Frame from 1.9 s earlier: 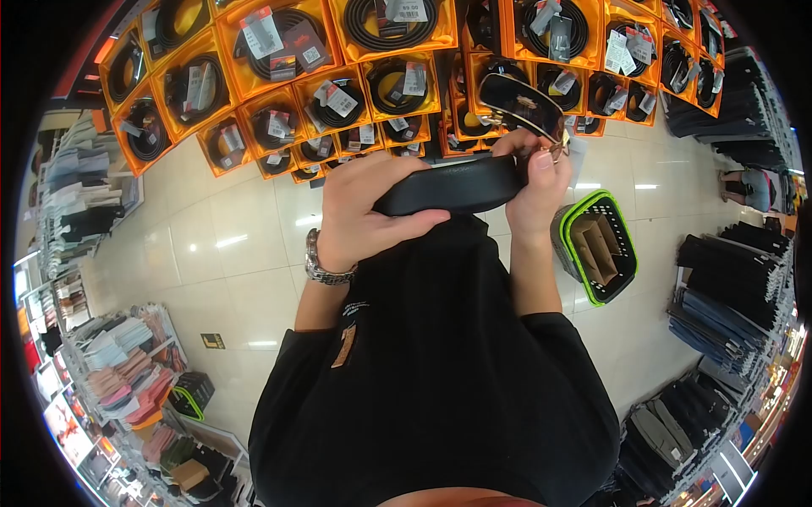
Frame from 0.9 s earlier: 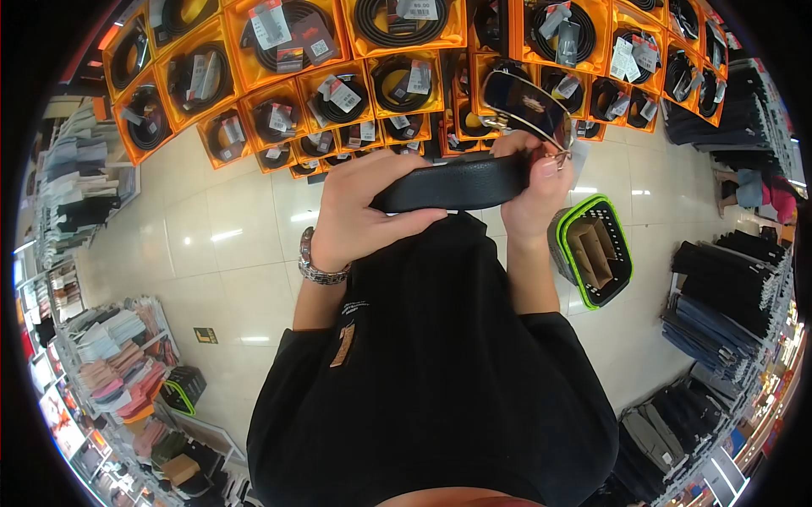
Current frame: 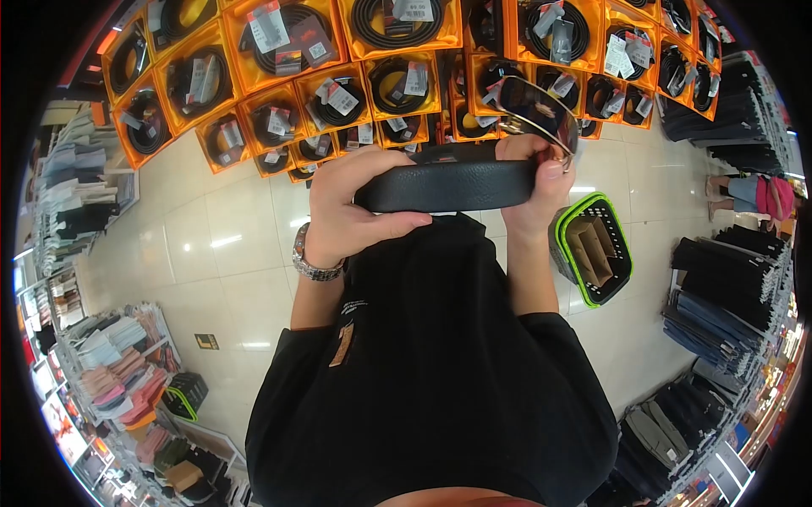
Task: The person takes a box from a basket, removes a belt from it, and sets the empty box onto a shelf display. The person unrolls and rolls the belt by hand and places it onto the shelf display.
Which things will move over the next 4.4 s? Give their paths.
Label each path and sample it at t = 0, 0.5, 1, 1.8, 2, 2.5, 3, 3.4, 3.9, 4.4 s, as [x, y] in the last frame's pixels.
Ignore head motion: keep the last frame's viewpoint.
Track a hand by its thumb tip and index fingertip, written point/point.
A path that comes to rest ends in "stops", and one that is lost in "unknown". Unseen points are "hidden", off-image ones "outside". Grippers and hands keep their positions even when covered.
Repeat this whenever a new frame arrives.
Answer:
black leather belt with gold buckle: [457, 185] [451, 190] [442, 184] [439, 179] [444, 183] [406, 194] [395, 174] [406, 183] [405, 179] [419, 182]
left hand: [430, 225]/[410, 168] [447, 227]/[427, 170] [458, 217]/[439, 153] [418, 209]/[384, 126] [402, 210]/[394, 160] [417, 229]/[397, 175] [359, 201]/[343, 164] [413, 206]/[389, 176] [375, 205]/[354, 171] [428, 212]/[405, 175]
right hand: [553, 166]/[528, 142] [492, 159]/[513, 131] [474, 159]/[491, 129] [532, 160]/[509, 138] [581, 191]/[532, 147] [419, 184]/[447, 140] [438, 141]/[463, 119] [420, 149]/[437, 122] [435, 139]/[450, 119] [433, 149]/[451, 124]

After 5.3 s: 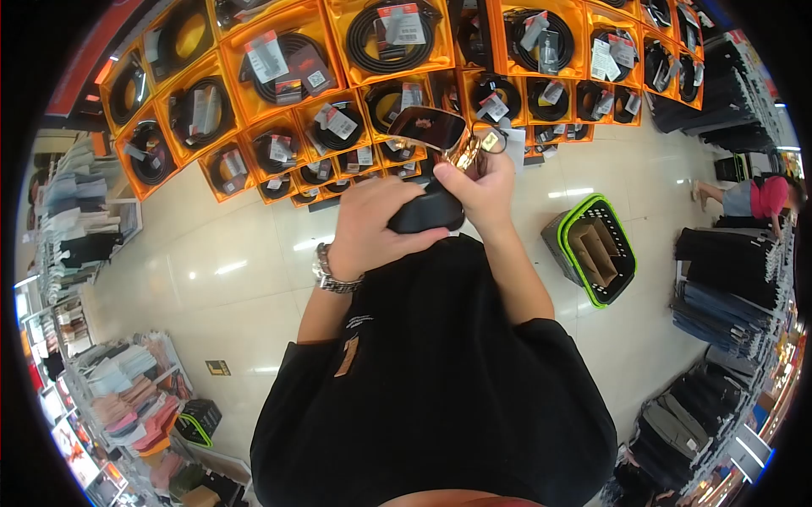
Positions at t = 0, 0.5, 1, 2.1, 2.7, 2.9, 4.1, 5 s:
black leather belt with gold buckle: [431, 205] [425, 195] [424, 204] [416, 193] [437, 208] [423, 200] [429, 188] [430, 182]
left hand: [443, 233]/[420, 198] [395, 218]/[391, 183] [425, 233]/[400, 196] [371, 217]/[355, 174] [428, 237]/[414, 197] [392, 227]/[368, 181] [399, 181]/[422, 181] [392, 168]/[410, 169]
right hand: [436, 168]/[451, 141] [451, 161]/[462, 138] [446, 160]/[456, 135] [458, 165]/[460, 144] [461, 169]/[471, 138] [466, 162]/[466, 136] [446, 222]/[452, 171] [463, 212]/[492, 164]

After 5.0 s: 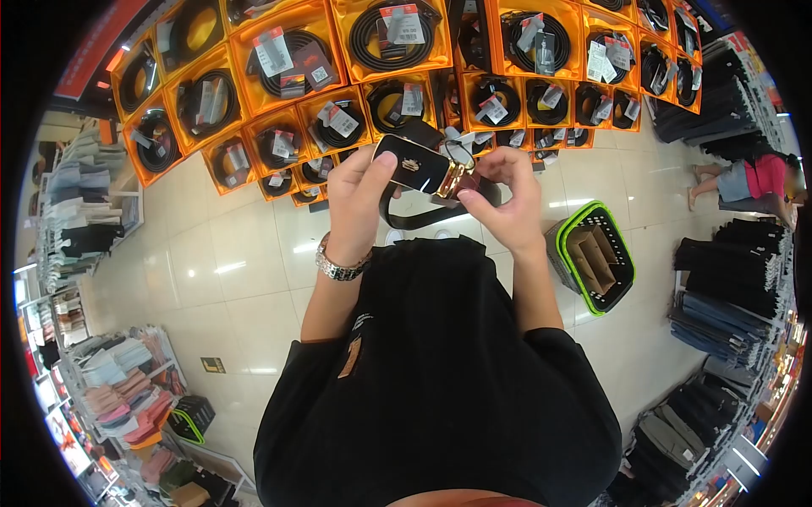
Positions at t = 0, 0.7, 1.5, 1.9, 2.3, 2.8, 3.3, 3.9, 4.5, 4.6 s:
black leather belt with gold buckle: [424, 171] [435, 154] [438, 131] [427, 148] [421, 143] [419, 163] [417, 151] [424, 143] [423, 164] [422, 166]
left hand: [387, 155]/[405, 158] [439, 196]/[418, 170] [409, 171]/[390, 120] [380, 187]/[387, 149] [400, 177]/[391, 127] [393, 195]/[401, 150] [401, 182]/[399, 136] [406, 169]/[399, 128] [407, 191]/[412, 150] [407, 192]/[411, 152]
right hand: [455, 201]/[485, 156] [546, 161]/[513, 124] [520, 151]/[485, 114] [483, 165]/[490, 130] [456, 177]/[464, 141] [473, 177]/[479, 132] [465, 170]/[472, 130] [491, 151]/[487, 119] [469, 174]/[475, 133] [470, 177]/[475, 135]

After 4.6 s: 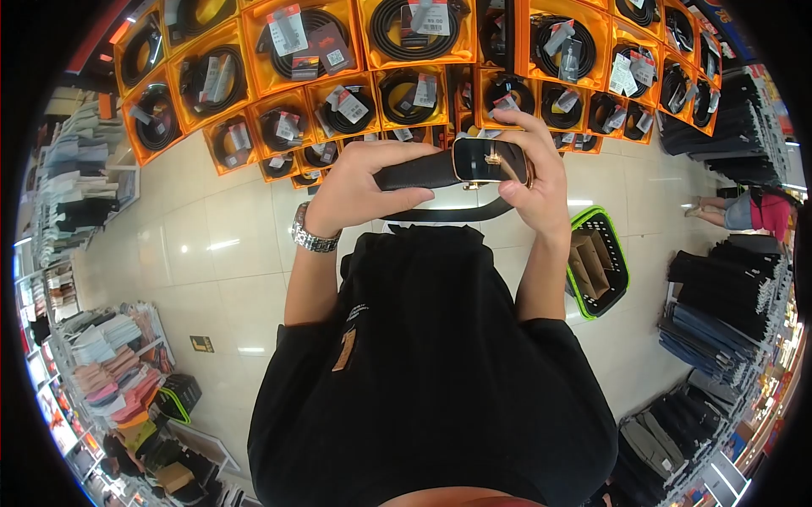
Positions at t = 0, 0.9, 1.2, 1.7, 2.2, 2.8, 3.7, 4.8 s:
black leather belt with gold buckle: [441, 167] [492, 138] [496, 144] [471, 154] [464, 165] [463, 174] [450, 159] [490, 179]
left hand: [423, 192]/[431, 151] [493, 124]/[478, 99] [495, 133]/[490, 98] [448, 127]/[464, 116] [419, 126]/[422, 142] [427, 128]/[426, 150] [404, 158]/[421, 124] [466, 198]/[467, 146]
right hand: [491, 184]/[499, 140] [536, 144]/[492, 133] [539, 150]/[498, 133] [485, 186]/[508, 145] [482, 201]/[512, 158] [465, 204]/[493, 165] [456, 218]/[487, 139] [481, 209]/[513, 159]

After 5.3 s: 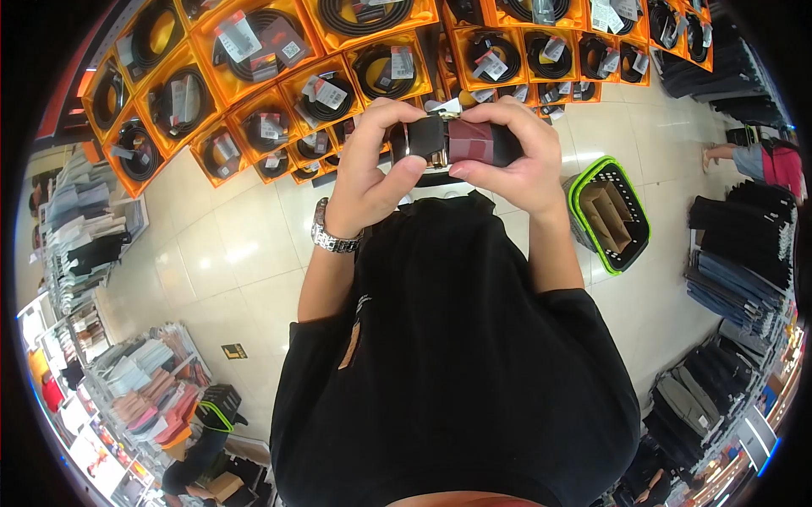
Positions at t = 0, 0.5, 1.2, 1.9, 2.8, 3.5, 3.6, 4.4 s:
black leather belt with gold buckle: [452, 141] [440, 152] [431, 151] [423, 155] [373, 174] [419, 155] [418, 155] [408, 110]
left hand: [419, 158]/[411, 111] [382, 129]/[404, 121] [368, 152]/[366, 156] [438, 185]/[426, 137] [334, 108]/[332, 58] [419, 164]/[431, 111] [431, 179]/[428, 104] [416, 126]/[420, 109]
right hand: [451, 170]/[468, 112] [439, 181]/[452, 123] [467, 178]/[489, 112] [445, 177]/[446, 126] [486, 146]/[496, 116] [438, 205]/[439, 138] [434, 208]/[429, 141] [414, 143]/[425, 99]

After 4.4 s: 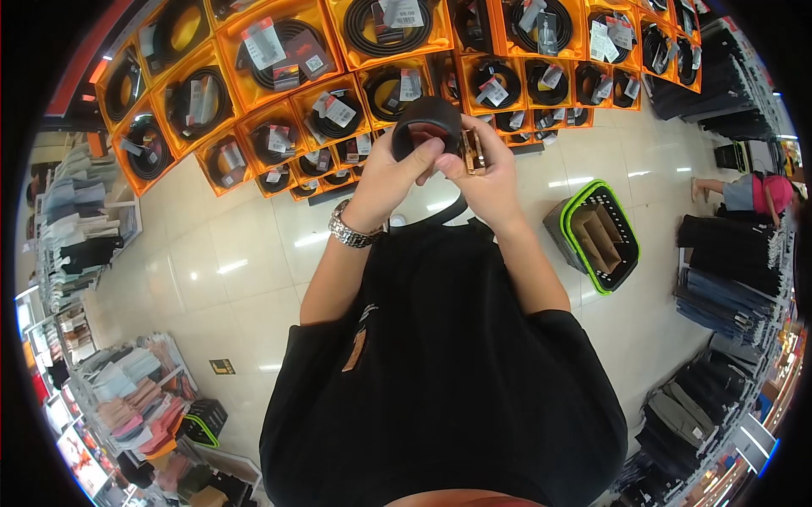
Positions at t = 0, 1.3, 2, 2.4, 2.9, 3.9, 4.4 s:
black leather belt with gold buckle: [431, 129] [415, 122] [425, 135] [406, 127] [379, 123] [398, 133] [382, 118]
left hand: [438, 145]/[440, 129] [406, 117]/[392, 83] [414, 137]/[400, 89] [388, 121]/[371, 77] [348, 111]/[331, 82] [394, 135]/[383, 62] [359, 110]/[353, 126]
right hand: [438, 159]/[446, 121] [443, 151]/[450, 112] [447, 149]/[453, 131] [431, 172]/[437, 132] [419, 178]/[428, 149] [417, 167]/[426, 146] [388, 193]/[400, 143]

